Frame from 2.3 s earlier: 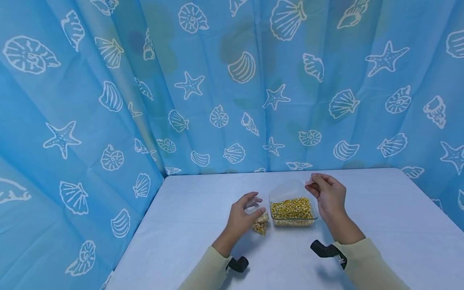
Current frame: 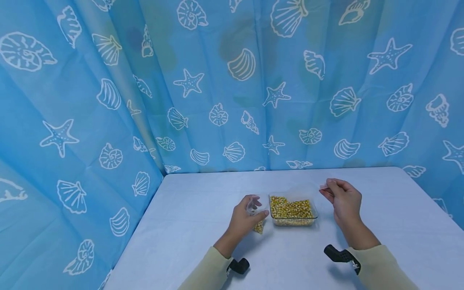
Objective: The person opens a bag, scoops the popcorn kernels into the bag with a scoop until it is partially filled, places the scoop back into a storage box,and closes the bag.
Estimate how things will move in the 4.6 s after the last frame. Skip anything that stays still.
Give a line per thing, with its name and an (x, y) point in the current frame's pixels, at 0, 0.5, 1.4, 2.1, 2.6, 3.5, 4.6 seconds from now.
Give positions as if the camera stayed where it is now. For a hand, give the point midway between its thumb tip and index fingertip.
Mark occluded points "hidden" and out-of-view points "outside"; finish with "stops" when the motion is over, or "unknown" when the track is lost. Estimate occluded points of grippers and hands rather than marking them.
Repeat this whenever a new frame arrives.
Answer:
translucent plastic scoop: (299, 193) (304, 193) (309, 190) (309, 195) (307, 197) (299, 201) (295, 203)
right hand: (328, 177) (331, 176) (332, 170) (326, 173) (326, 176) (318, 183) (310, 188)

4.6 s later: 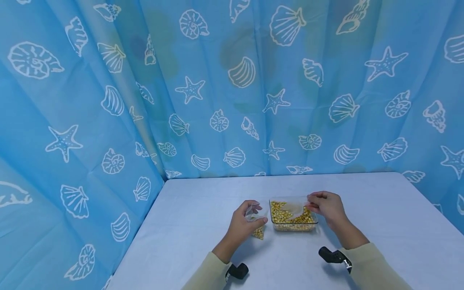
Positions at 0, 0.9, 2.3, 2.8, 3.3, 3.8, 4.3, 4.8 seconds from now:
translucent plastic scoop: (295, 208) (295, 209) (294, 208) (296, 205) (297, 203) (296, 201) (295, 198) (291, 197)
right hand: (310, 193) (312, 195) (319, 195) (323, 191) (323, 189) (323, 186) (322, 182) (318, 180)

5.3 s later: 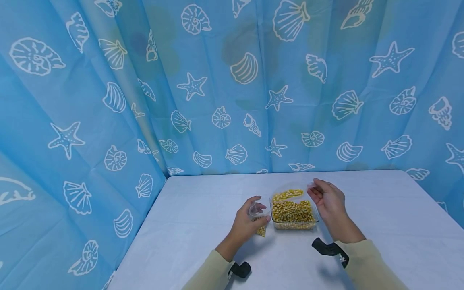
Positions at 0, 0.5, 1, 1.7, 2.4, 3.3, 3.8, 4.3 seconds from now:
translucent plastic scoop: (289, 193) (286, 194) (286, 195) (285, 196) (284, 197) (283, 196) stops
right hand: (315, 177) (311, 177) (310, 176) (308, 176) (307, 176) (306, 174) stops

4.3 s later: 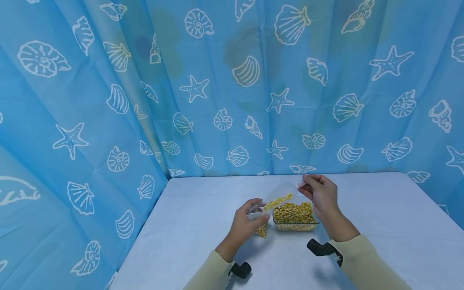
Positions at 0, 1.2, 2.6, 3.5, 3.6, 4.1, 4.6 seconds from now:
translucent plastic scoop: (281, 197) (279, 197) (283, 192) (303, 198) (305, 199) (308, 198) (305, 201)
right hand: (304, 174) (302, 173) (307, 170) (327, 176) (329, 177) (331, 177) (323, 181)

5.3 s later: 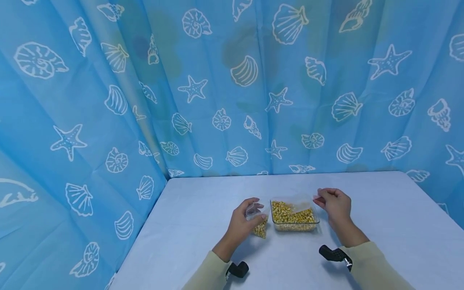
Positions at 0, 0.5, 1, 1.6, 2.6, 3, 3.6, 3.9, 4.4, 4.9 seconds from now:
translucent plastic scoop: (301, 205) (300, 206) (297, 206) (294, 205) (295, 202) (293, 199) (291, 197) (291, 197) (288, 195) (286, 195)
right hand: (320, 187) (318, 190) (315, 191) (316, 192) (320, 188) (318, 183) (314, 181) (314, 180) (311, 178) (308, 178)

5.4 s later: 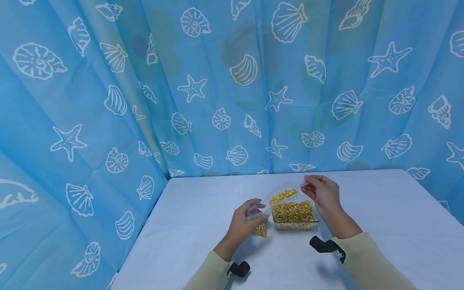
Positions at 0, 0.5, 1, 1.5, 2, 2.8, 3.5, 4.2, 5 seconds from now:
translucent plastic scoop: (284, 194) (283, 195) (282, 196) (282, 196) (281, 196) (280, 197) (277, 195) (274, 192) (281, 190)
right hand: (306, 175) (305, 176) (305, 176) (304, 176) (302, 175) (302, 176) (300, 172) (296, 170) (304, 169)

